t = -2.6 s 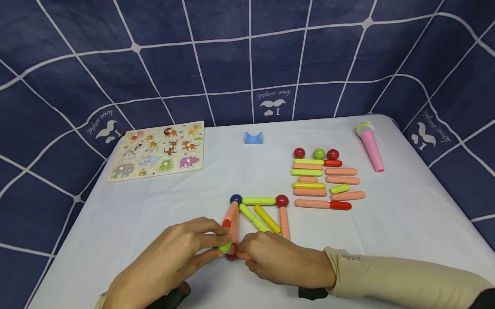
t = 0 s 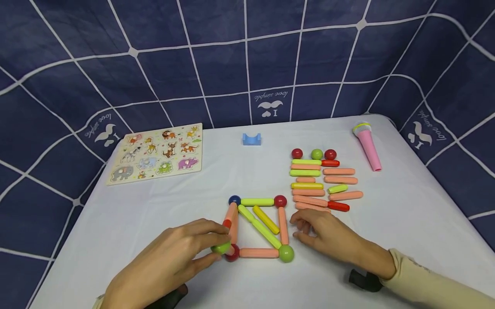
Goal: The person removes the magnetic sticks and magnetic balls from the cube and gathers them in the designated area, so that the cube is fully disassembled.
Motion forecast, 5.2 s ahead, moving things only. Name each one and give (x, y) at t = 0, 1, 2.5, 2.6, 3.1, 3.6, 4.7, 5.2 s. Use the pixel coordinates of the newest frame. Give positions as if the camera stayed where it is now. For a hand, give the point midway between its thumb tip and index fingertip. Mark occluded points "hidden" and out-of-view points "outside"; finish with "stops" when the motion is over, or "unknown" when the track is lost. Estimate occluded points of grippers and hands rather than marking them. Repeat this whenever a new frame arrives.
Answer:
green magnetic ball: (221, 246) (219, 243) (284, 240) (284, 240) (285, 239) (286, 241) (308, 145) (306, 149)
short red magnetic stick: (227, 224) (225, 227) (265, 246) (265, 245) (268, 244) (271, 246) (271, 248) (267, 248)
long pink magnetic stick: (230, 212) (231, 212) (247, 250) hidden hidden hidden hidden (243, 253)
red magnetic ball: (233, 253) (234, 254) (278, 253) (278, 253) hidden hidden hidden (277, 252)
long pink magnetic stick: (259, 253) (261, 252) (271, 218) stops
long pink magnetic stick: (283, 226) (282, 221) (246, 202) stops
green magnetic ball: (286, 253) (287, 251) (268, 198) stops
red magnetic ball: (280, 201) (279, 200) (223, 205) stops
long lime magnetic stick: (258, 202) (257, 201) (224, 219) stops
long lime magnetic stick: (267, 234) (267, 233) (257, 211) (258, 212) (256, 217) stops
yellow magnetic stick: (266, 220) (266, 220) (243, 215) stops
left hand: (223, 259) (227, 207) (268, 246) (277, 246) (284, 252) (283, 256) (287, 251) (274, 254)
right hand: (292, 234) (283, 258) (284, 213) (284, 220) (274, 244) (275, 247) (306, 144) (304, 147)

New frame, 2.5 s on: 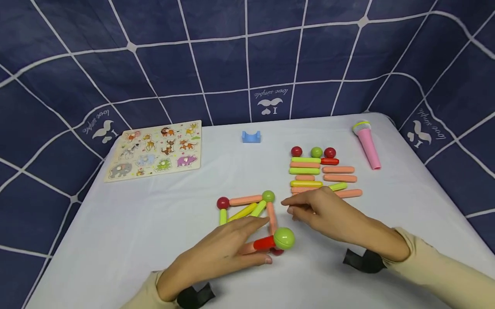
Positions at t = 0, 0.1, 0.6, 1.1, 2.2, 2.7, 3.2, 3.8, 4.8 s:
green magnetic ball: (284, 239) (284, 239) (285, 237) (286, 240) (308, 143) (306, 147) stops
short red magnetic stick: (265, 244) (265, 244) (268, 243) (271, 244) (271, 246) (266, 246) (266, 246) (264, 248) (305, 204)
left hand: (268, 244) (277, 244) (283, 251) (283, 254) (286, 250) (274, 252) (225, 261) stops
right hand: (284, 211) (284, 218) (274, 243) (275, 245) (306, 142) (304, 145) (297, 166) (259, 258) (300, 208)

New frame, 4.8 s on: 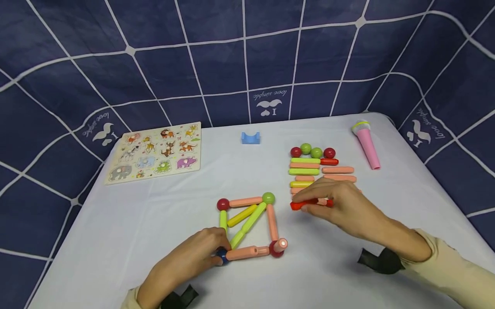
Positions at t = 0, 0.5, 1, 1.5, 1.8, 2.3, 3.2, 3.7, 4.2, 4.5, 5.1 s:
short red magnetic stick: (303, 204) (347, 163) (349, 161) stops
long pink magnetic stick: (242, 253) (242, 253) (242, 253) (242, 253) (242, 253) (237, 256) (260, 221) (344, 180) (362, 184) stops
right hand: (299, 209) (343, 166) (348, 160) (340, 156) (284, 196) (242, 263) (267, 223) (352, 181) (371, 182) (366, 178) (277, 247)

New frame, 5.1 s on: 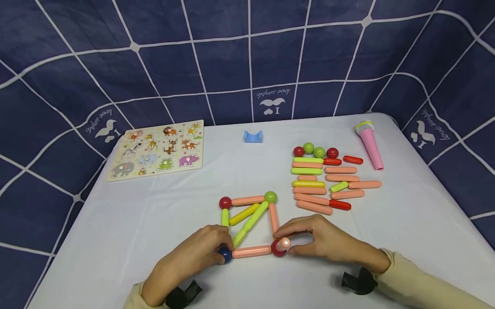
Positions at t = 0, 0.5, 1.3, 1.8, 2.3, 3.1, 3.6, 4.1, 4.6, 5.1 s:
long pink magnetic stick: (284, 244) (287, 244) (340, 218) (374, 202) (367, 197) stops
red magnetic ball: (278, 249) (278, 249) (278, 249) (278, 249) (278, 249) (278, 244) (280, 246) (282, 248) (287, 249) (315, 222)
right hand: (281, 247) (276, 255) (344, 222) (382, 204) unknown

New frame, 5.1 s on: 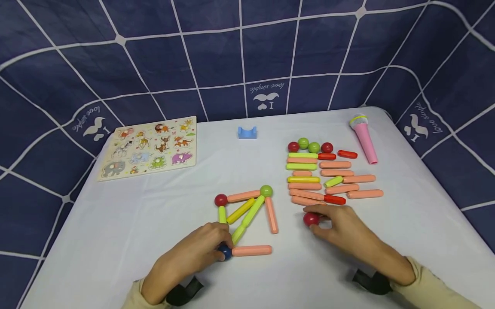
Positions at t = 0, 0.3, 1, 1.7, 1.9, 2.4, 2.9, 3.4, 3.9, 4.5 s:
red magnetic ball: (311, 219) (337, 164) (337, 146) stops
long pink magnetic stick: (252, 251) (252, 251) (252, 251) (245, 251) (245, 251) (274, 234) (305, 209) (296, 206) (309, 207) (309, 207)
blue magnetic ball: (224, 252) (225, 252) (224, 252) (225, 252) (225, 252) (224, 251) (224, 252) (225, 252) (224, 253) (208, 246)
short lime magnetic stick: (237, 234) (237, 234) (237, 234) (237, 234) (237, 234) (237, 234) (237, 234) (237, 234) (237, 234) (223, 231)
left hand: (225, 261) (225, 261) (225, 260) (224, 259) (224, 260) (225, 259) (225, 260) (225, 260) (225, 261) (204, 249)
right hand: (307, 221) (334, 166) (337, 142) (243, 260) (244, 259) (274, 242) (305, 216) (293, 210) (264, 210) (265, 214)

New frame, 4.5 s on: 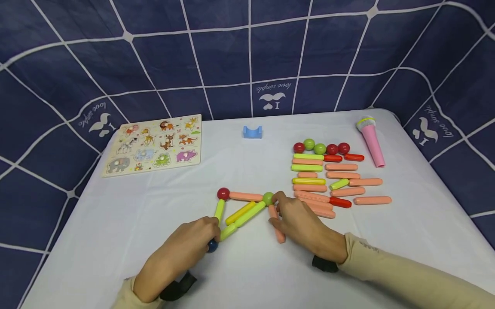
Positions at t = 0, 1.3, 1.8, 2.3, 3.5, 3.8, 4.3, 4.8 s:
long pink magnetic stick: (277, 224) (287, 221) (311, 222) (314, 217) (329, 220) stops
green magnetic ball: (268, 199) (272, 211) stops
blue magnetic ball: (212, 245) (200, 233) (201, 231) stops
short lime magnetic stick: (228, 232) (216, 229) (219, 228) stops
left hand: (208, 249) (267, 215) (212, 230) (196, 239) (196, 235) stops
right hand: (270, 215) (285, 227) (309, 225) (315, 224) (262, 215) stops

